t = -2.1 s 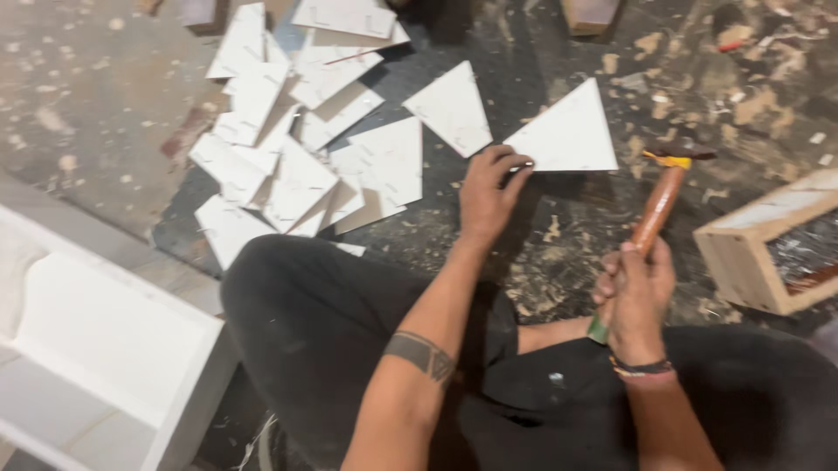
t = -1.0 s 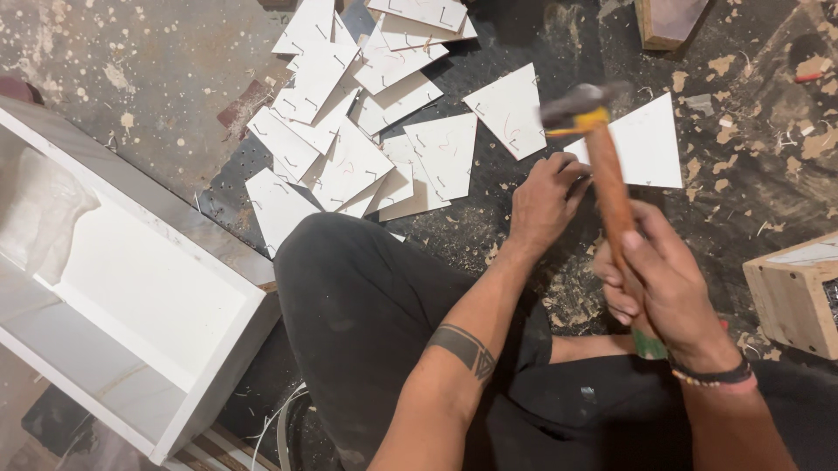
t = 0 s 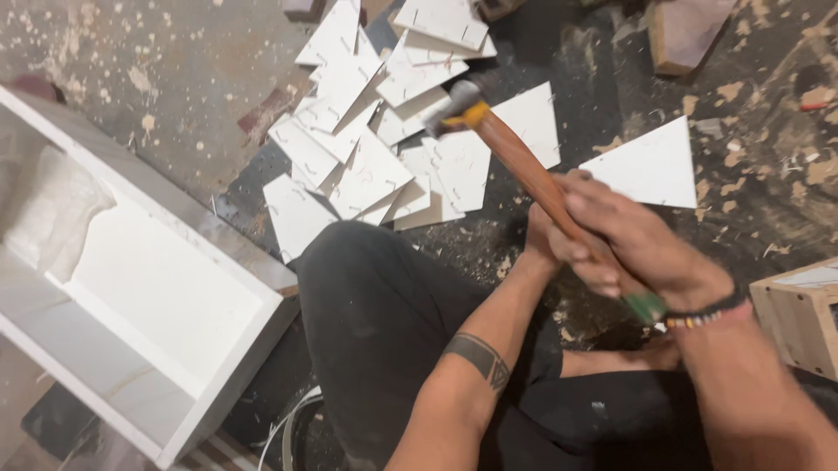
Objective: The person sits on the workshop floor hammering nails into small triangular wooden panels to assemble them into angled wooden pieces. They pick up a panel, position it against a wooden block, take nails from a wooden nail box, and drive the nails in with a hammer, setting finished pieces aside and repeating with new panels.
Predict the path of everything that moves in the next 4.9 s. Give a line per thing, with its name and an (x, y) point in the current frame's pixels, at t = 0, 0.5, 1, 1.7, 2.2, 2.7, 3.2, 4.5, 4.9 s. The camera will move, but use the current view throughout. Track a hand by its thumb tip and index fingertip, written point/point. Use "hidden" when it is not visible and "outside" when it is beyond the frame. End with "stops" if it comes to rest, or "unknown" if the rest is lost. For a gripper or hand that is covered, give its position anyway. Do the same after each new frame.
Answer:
hammer with wooden handle: (534, 179) (701, 244) (673, 256) (641, 259) outside (779, 229) (650, 288) (672, 282) (672, 280)
angled wooden assembly with white face: (648, 167) (644, 169) (646, 173) (652, 175) (754, 163) (703, 188) (622, 209) (633, 208) (631, 209)
left hand: (604, 230)/(602, 195) (603, 209)/(601, 179) (600, 206)/(603, 173) (597, 202)/(595, 182) (609, 226)/(607, 212) (614, 246)/(608, 225) (574, 219)/(564, 177) (576, 214)/(578, 192) (577, 216)/(580, 198)
right hand: (572, 198)/(531, 187) (698, 288)/(693, 246) (671, 301)/(684, 262) (655, 300)/(661, 252) (831, 272)/(836, 254) (792, 235)/(776, 221) (655, 287)/(646, 269) (676, 290)/(670, 276) (675, 290)/(670, 277)

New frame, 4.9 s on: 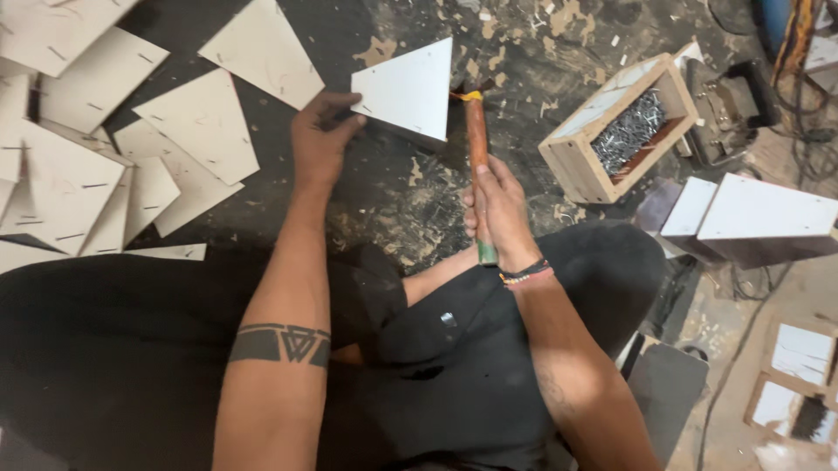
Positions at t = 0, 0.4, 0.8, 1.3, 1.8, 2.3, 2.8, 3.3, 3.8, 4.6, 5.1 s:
hammer with wooden handle: (478, 157) (477, 158) (477, 157) (479, 157) (478, 153) (507, 131) (443, 94) (457, 87) (516, 151) (484, 177) (554, 163)
angled wooden assembly with white face: (410, 92) (408, 91) (410, 89) (412, 91) (411, 91) (406, 89) (405, 89) (437, 92) (438, 91) (374, 83) (372, 91)
left hand: (364, 121)/(358, 98) (364, 121)/(358, 99) (363, 117)/(359, 97) (366, 111)/(359, 91) (400, 118)/(347, 95) (404, 109)/(360, 87) (406, 109)/(356, 90) (423, 125)/(376, 90) (403, 130)/(378, 71) (376, 122)/(335, 63) (372, 131)/(349, 102)
right hand: (482, 167)/(476, 154) (478, 166)/(474, 154) (479, 168)/(476, 153) (481, 167)/(478, 155) (480, 164)/(473, 154) (499, 160)/(508, 128) (476, 154)/(469, 83) (483, 137)/(479, 83) (515, 196)/(514, 162) (484, 206)/(470, 190) (524, 208)/(525, 183)

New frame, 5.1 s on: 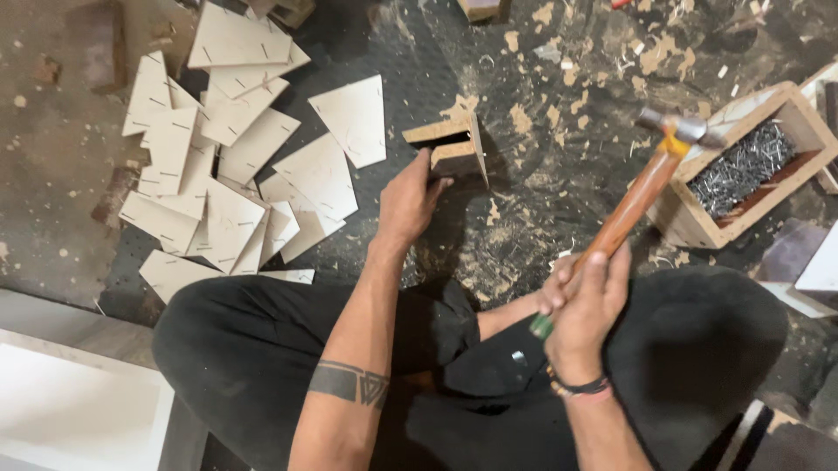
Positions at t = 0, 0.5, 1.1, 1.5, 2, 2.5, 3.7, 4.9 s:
hammer with wooden handle: (630, 212) (518, 223) (560, 210) (559, 225) (578, 248) (539, 256) (502, 248) (590, 240)
angled wooden assembly with white face: (449, 147) (450, 145) (443, 143) (438, 142) (436, 145) (425, 143) (436, 144) (428, 148)
left hand: (450, 179)/(431, 155) (446, 178)/(431, 150) (441, 177)/(419, 142) (436, 179)/(412, 146) (436, 184)/(410, 149) (427, 183)/(399, 146) (434, 187)/(410, 147) (435, 186)/(406, 146)
right hand: (595, 256)/(599, 231) (526, 253)/(519, 249) (568, 240)/(567, 235) (560, 231)/(558, 235) (557, 239)/(544, 225) (523, 263)/(514, 252) (571, 248)/(505, 260) (601, 227)/(575, 233)

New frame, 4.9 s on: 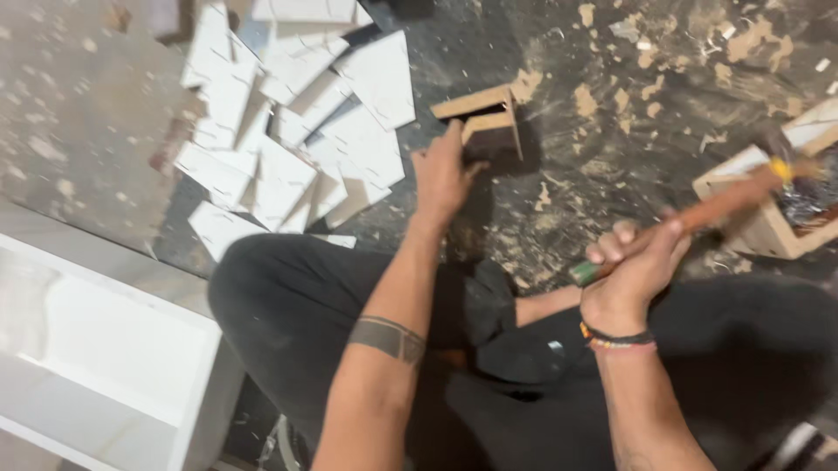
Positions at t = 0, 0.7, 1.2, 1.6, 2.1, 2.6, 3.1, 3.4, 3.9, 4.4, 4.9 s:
hammer with wooden handle: (707, 212) (608, 214) (600, 207) (595, 179) stops
angled wooden assembly with white face: (482, 124) (492, 91) (488, 121) (488, 121) (488, 121) (491, 119) (498, 111) (509, 106) (495, 92) (487, 88) (471, 83)
white trapezoid panel with nails: (381, 79) (381, 79) (381, 79) (409, 70) (577, 156) (619, 125) (570, 109) (581, 114) (573, 101) (565, 97) (548, 89)
left hand: (485, 164)/(461, 120) (498, 148)/(494, 111) (440, 99)/(431, 90) (396, 116)/(393, 111) (566, 216)/(575, 204) (491, 165)/(481, 127) (505, 167)/(505, 114) (512, 161)/(512, 120) (497, 149)/(495, 120) (489, 141)/(475, 130) (507, 135)/(464, 123)
right hand: (661, 220)/(631, 224) (604, 226)/(585, 219) (580, 224)/(572, 217) (554, 222)/(585, 196) (529, 218)/(548, 189) (601, 161)/(631, 133) (549, 151)/(577, 126) (553, 173)/(580, 150) (551, 159)/(564, 141) (548, 155)/(553, 153) (542, 143)/(548, 141)

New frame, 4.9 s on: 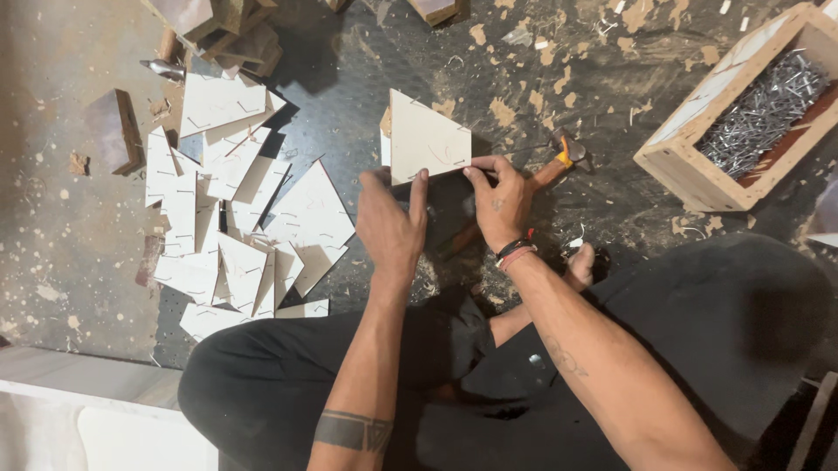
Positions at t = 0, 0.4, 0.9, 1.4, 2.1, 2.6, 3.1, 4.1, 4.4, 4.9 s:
hammer with wooden handle: (538, 181) (538, 181) (538, 181) (538, 181) (533, 201) (511, 214) (544, 175) (659, 199) (482, 202) (498, 200)
angled wooden assembly with white face: (386, 135) (382, 129) (379, 132) (365, 126) (365, 129) (365, 129) (364, 131) (350, 131) (341, 132) (337, 131)
white trapezoid panel with nails: (426, 139) (420, 135) (416, 135) (403, 126) (397, 130) (396, 129) (395, 130) (380, 132) (372, 132) (367, 133)
left hand: (426, 175)/(387, 175) (430, 172)/(367, 135) (416, 160)/(388, 158) (410, 151)/(386, 146) (405, 154)/(384, 149) (404, 155)/(387, 150) (403, 155)/(391, 154) (389, 157)/(372, 152) (383, 156)/(366, 154) (368, 177)/(336, 138)
right hand: (469, 168)/(475, 164) (462, 168)/(468, 162) (460, 168)/(465, 164) (449, 157)/(456, 146) (526, 208)/(541, 173) (490, 245)/(515, 203) (521, 219)/(533, 204) (539, 227)/(517, 232) (470, 234)/(475, 221) (481, 229)/(482, 225)

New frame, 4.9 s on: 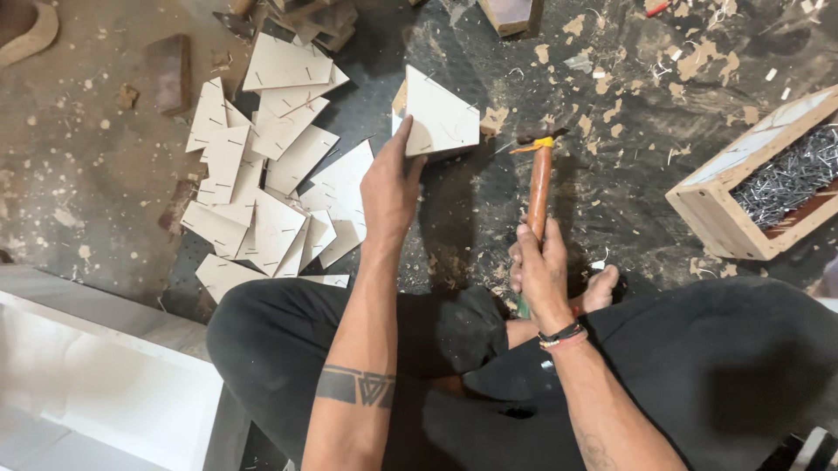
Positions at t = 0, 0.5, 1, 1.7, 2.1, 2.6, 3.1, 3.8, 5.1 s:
hammer with wooden handle: (538, 205) (516, 205) (517, 207) (513, 207) (513, 208) (532, 214) (531, 215) hidden (541, 221)
angled wooden assembly with white face: (399, 111) (401, 113) (411, 111) (416, 114) (418, 118) (429, 153) (436, 153) (435, 131) (440, 132)
white trapezoid panel with nails: (437, 115) (440, 116) (450, 117) (455, 117) (454, 120) (460, 139) (468, 140) (475, 135) (478, 127)
left hand: (424, 158)/(404, 115) (428, 158)/(415, 129) (429, 162)/(412, 118) (437, 164)/(433, 123) (446, 168)/(396, 102) (456, 189)/(406, 106) (462, 189)/(422, 107) (465, 179)/(448, 145) (470, 178)/(467, 139)
right hand: (521, 228)/(521, 225) (501, 236)/(502, 227) (501, 233)/(503, 226) (497, 235)/(500, 227) (498, 236)/(500, 230) (516, 228)/(514, 225) (514, 227)/(513, 225) (491, 200)/(500, 146) (494, 193)/(506, 130)

